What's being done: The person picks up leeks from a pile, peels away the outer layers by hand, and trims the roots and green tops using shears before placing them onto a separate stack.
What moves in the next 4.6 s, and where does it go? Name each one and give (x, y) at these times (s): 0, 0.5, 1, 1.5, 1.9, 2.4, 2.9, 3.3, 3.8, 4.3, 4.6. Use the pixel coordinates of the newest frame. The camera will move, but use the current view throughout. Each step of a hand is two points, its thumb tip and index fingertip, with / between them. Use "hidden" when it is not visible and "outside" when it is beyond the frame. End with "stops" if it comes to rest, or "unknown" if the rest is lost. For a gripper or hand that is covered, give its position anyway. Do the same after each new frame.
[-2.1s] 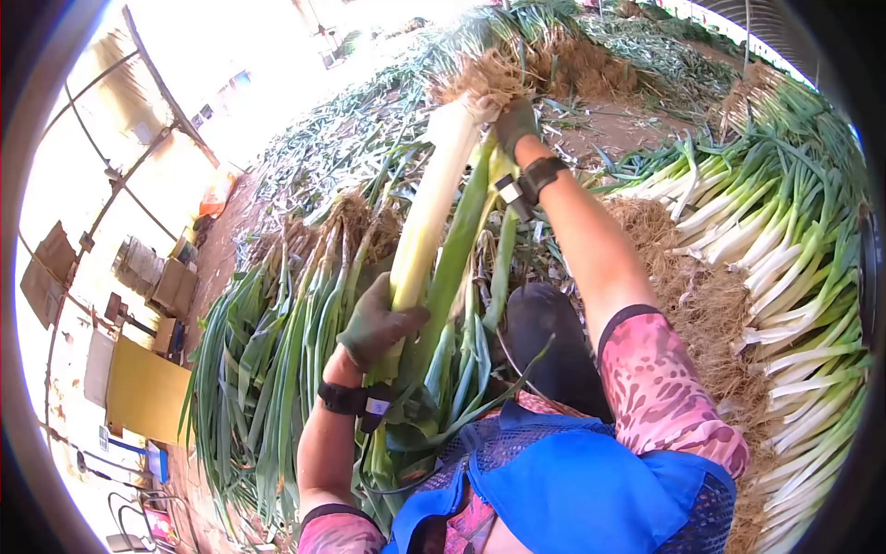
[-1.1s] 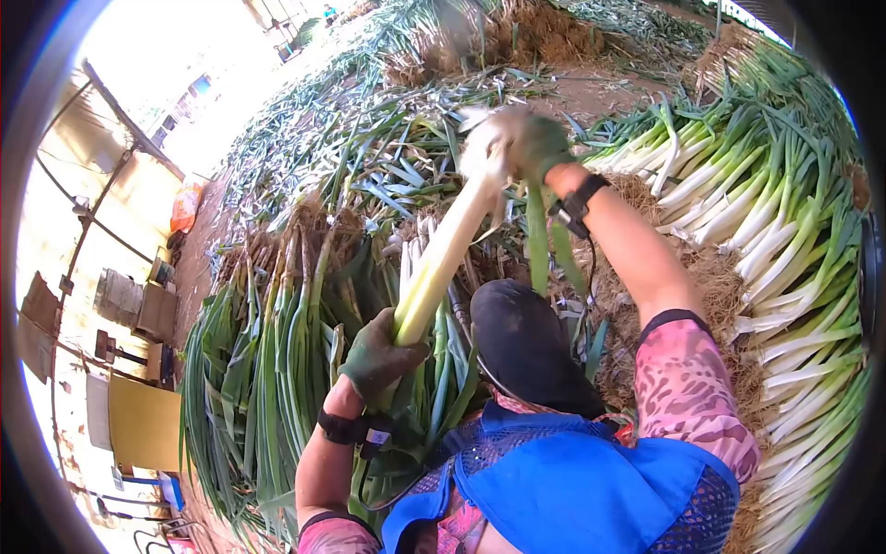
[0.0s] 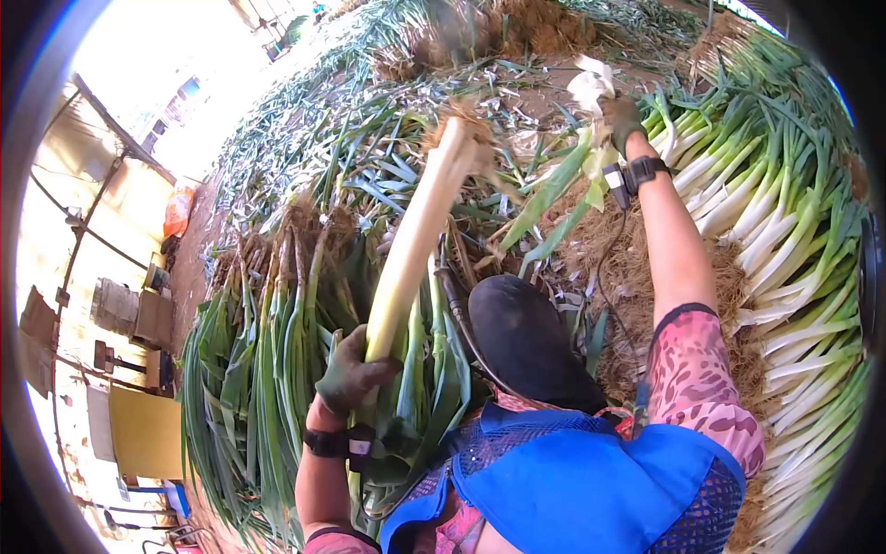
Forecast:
thick bunch of leeks: (389, 307) (389, 306) (119, 240) hidden hidden (341, 345) (554, 0) (727, 122) (716, 160) hidden hidden
bunch of three leeks: hidden hidden (409, 335) (409, 335) (409, 335) (409, 335) (409, 335) (409, 335) (413, 301) (394, 320) (363, 341)
clump of outer leek leaves: (565, 180) (524, 221) (585, 299) (512, 212) hidden hidden hidden hidden hidden hidden hidden
left hand: (397, 365)/(393, 337) (394, 368)/(397, 332) (130, 259)/(144, 247) unknown
right hand: (598, 99)/(599, 91) (504, 147)/(493, 131) (634, 249)/(637, 248) (510, 128)/(513, 106) (135, 359)/(95, 329) (344, 337)/(299, 326) (572, 46)/(581, 34) (708, 131)/(716, 134) (696, 159)/(718, 172) (491, 277)/(480, 270) (423, 308)/(438, 302)

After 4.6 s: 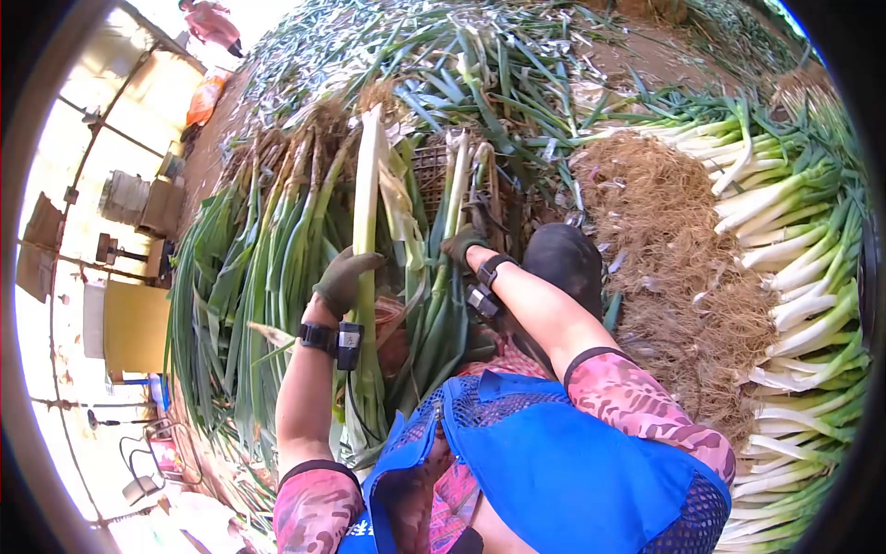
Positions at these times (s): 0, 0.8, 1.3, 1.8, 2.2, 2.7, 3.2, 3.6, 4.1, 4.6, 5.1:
bunch of three leeks: (364, 270) (344, 259) (345, 263) (358, 306) (348, 349) (364, 311) (388, 315) (382, 327) (410, 306) (691, 244) (803, 215)
long outer leek leaves: (401, 215) (381, 213) (400, 204) (412, 224) (503, 122) (414, 85) (414, 85) (414, 85) hidden hidden hidden
left hand: (376, 256)/(382, 259) (351, 257)/(355, 250) (361, 263)/(365, 259) (375, 346)/(384, 310) (366, 388)/(370, 355) (385, 333)/(356, 306) (402, 333)/(376, 313) (399, 345)/(373, 315) (424, 341)/(410, 300) unknown
right hand: (439, 240)/(457, 237) (412, 241)/(417, 238) (362, 328)/(364, 297) (393, 106)/(429, 54) (597, 28)/(615, 17) (643, 282)/(647, 264) (464, 111)/(444, 103) (570, 20)/(574, 13) (433, 264)/(421, 256) unknown

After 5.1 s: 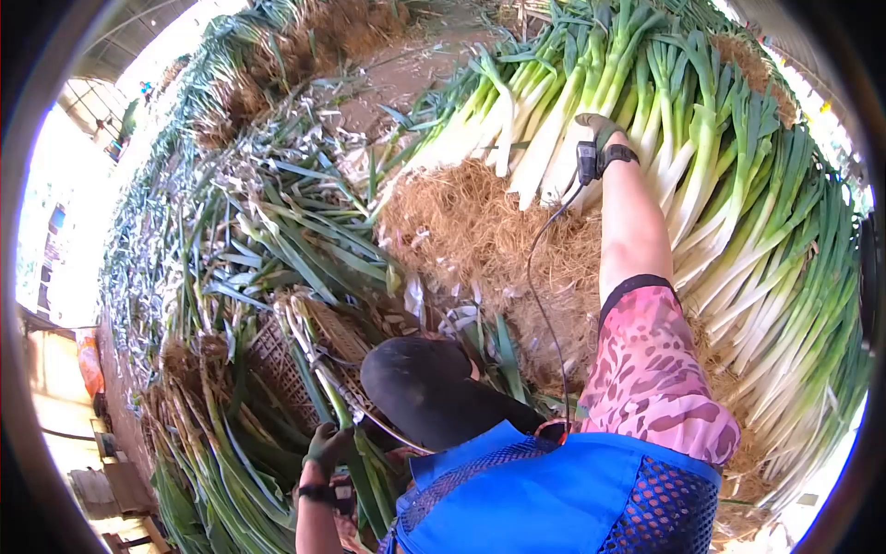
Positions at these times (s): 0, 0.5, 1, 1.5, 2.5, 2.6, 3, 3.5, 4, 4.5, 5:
bunch of three leeks: (598, 111) (541, 109) hidden hidden hidden hidden hidden hidden hidden hidden hidden
single slender leek: (343, 420) (325, 429) (317, 514) (290, 544) (282, 500) (282, 486) outside (615, 81) (594, 83) hidden hidden
metal trimming tool with hose: (339, 388) (339, 388) (339, 388) (339, 388) (339, 388) (339, 388) (339, 388) (351, 426) (241, 437) (278, 414) (348, 408)
strip of leek skin: hidden hidden hidden (217, 403) (156, 295) hidden hidden hidden hidden hidden hidden
left hand: (350, 429)/(344, 425) (341, 429)/(342, 425) (347, 540)/(343, 516) outside/(310, 540) (309, 515)/(303, 497) (303, 501)/(292, 482) (191, 490)/(159, 463) (362, 417)/(368, 416) (307, 454)/(307, 456) (328, 487)/(319, 477) (238, 481)/(215, 484)
right hand: (576, 116)/(577, 129) (493, 145)/(513, 119) (237, 341)/(241, 338) (163, 331)/(156, 333) (263, 469)/(238, 480) (291, 452)/(277, 450) (514, 36)/(520, 31) (597, 109)/(593, 117) (495, 131)/(520, 116) (298, 453)/(301, 445) (352, 439)/(356, 421)

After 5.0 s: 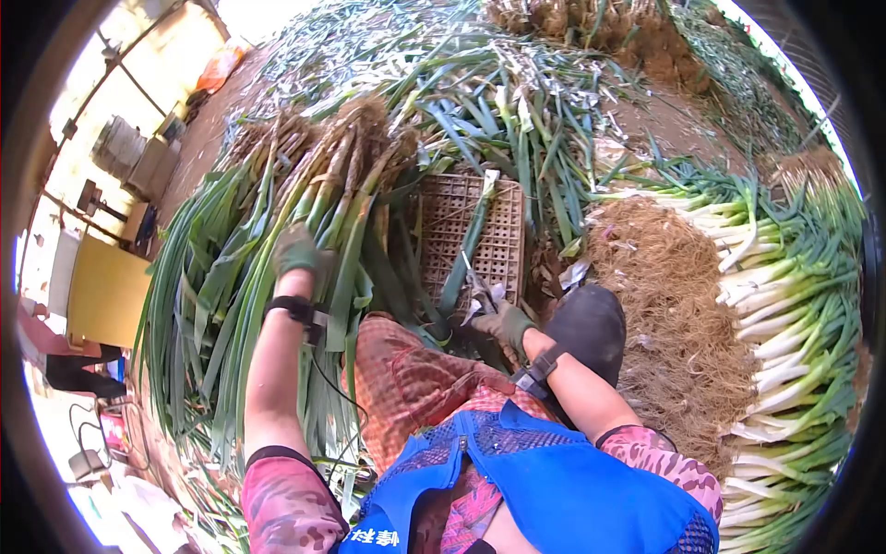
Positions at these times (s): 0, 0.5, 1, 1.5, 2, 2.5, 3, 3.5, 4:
metal trimming tool with hose: (485, 298) (488, 293) (503, 288) (510, 366) (514, 359) (502, 364) (499, 313) (500, 270) (506, 315)
pair of leeks: (325, 222) (382, 257) (426, 331) (458, 326) (481, 327) (478, 326) (465, 329) (471, 323) (481, 316)
long leek with muddy stem: hidden hidden (286, 272) (336, 254) (336, 254) (336, 254) (336, 254) (336, 254) (368, 259)
left hand: (330, 253)/(299, 233) (394, 272)/(363, 270) (431, 346)/(413, 331) (456, 326)/(459, 329) (468, 322)/(470, 327) (464, 322)/(460, 327) (442, 311)/(446, 332) (461, 326)/(460, 339) (377, 282)/(355, 263)
right hand: (474, 322)/(484, 312) (484, 315)/(468, 305) (492, 304)/(490, 300) (515, 405)/(515, 387) (523, 400)/(524, 389) (511, 398)/(517, 378) (498, 340)/(510, 327) (495, 287)/(504, 291) (501, 335)/(508, 331)

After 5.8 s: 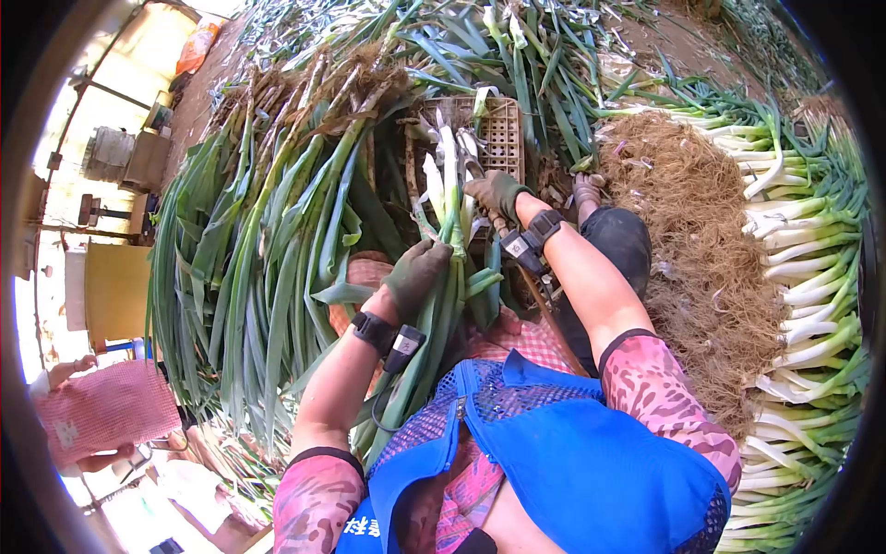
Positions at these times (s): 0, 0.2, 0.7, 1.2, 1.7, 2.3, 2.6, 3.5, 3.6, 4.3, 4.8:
metal trimming tool with hose: (479, 177) (483, 217) (503, 225) (510, 244) (503, 261) (486, 273) (490, 208) (486, 258) (484, 261) (469, 194) (463, 192)
pair of leeks: (458, 242) (458, 242) (478, 255) (453, 218) (468, 221) stops
long leek with muddy stem: (446, 235) (429, 221) (457, 245) hidden hidden hidden hidden hidden hidden hidden hidden
thin leek: hidden hidden hidden hidden hidden (444, 209) (451, 208) (428, 192) (430, 190) (428, 203) (429, 219)
left hand: (446, 249)/(453, 251) (424, 238)/(437, 249) (460, 248)/(454, 254) (453, 219)/(439, 200) (453, 249)/(450, 256) (440, 231)/(442, 230) (446, 234)/(446, 229) (435, 204)/(427, 192) (437, 204)/(431, 195) (432, 211)/(432, 211) (437, 227)/(433, 229)
right hand: (464, 191)/(476, 206) (485, 246)/(489, 253) (497, 239)/(506, 241) (506, 244)/(505, 244) (515, 296)/(512, 291) (494, 314)/(507, 299) (487, 238)/(502, 236) (489, 295)/(504, 280) (486, 296)/(502, 281) (466, 226)/(483, 224) (465, 220)/(482, 220)

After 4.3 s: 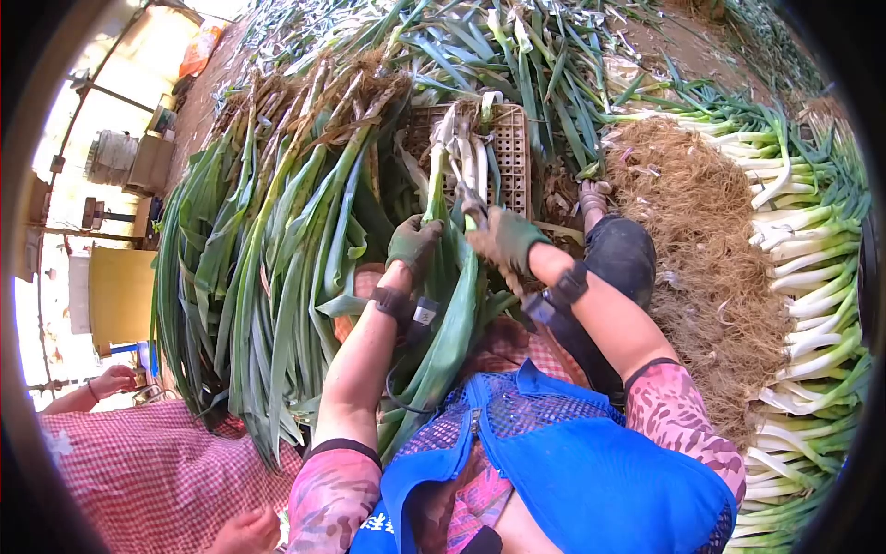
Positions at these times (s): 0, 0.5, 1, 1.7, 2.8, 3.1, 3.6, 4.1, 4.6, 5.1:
metal trimming tool with hose: (475, 208) (468, 205) (460, 168) (485, 226) (488, 251) (485, 233) (486, 243) (485, 163) (488, 200) (514, 216)
thin leek: (433, 215) (434, 231) (449, 244) (434, 238) hidden hidden hidden hidden hidden hidden
handful of leafy leeks: (339, 173) (339, 173) (339, 173) (332, 205) (431, 204) (439, 212) (436, 224) (439, 233) (422, 228) (422, 228)
left hand: (437, 223)/(436, 222) (442, 240)/(438, 241) (457, 255)/(448, 259) (339, 214)/(320, 207) (430, 217)/(418, 218) (437, 220)/(423, 230) (429, 229)/(425, 247) (422, 261)/(424, 261) (375, 221)/(350, 203) (321, 191)/(300, 179)
right hand: (471, 241)/(488, 238) (470, 235)/(487, 233) (458, 191)/(478, 205) (484, 250)/(502, 244) (483, 287)/(497, 277) (479, 257)/(494, 252) (480, 273)/(496, 271) (472, 179)/(484, 187) (483, 222)/(499, 236) (515, 252)/(506, 246)

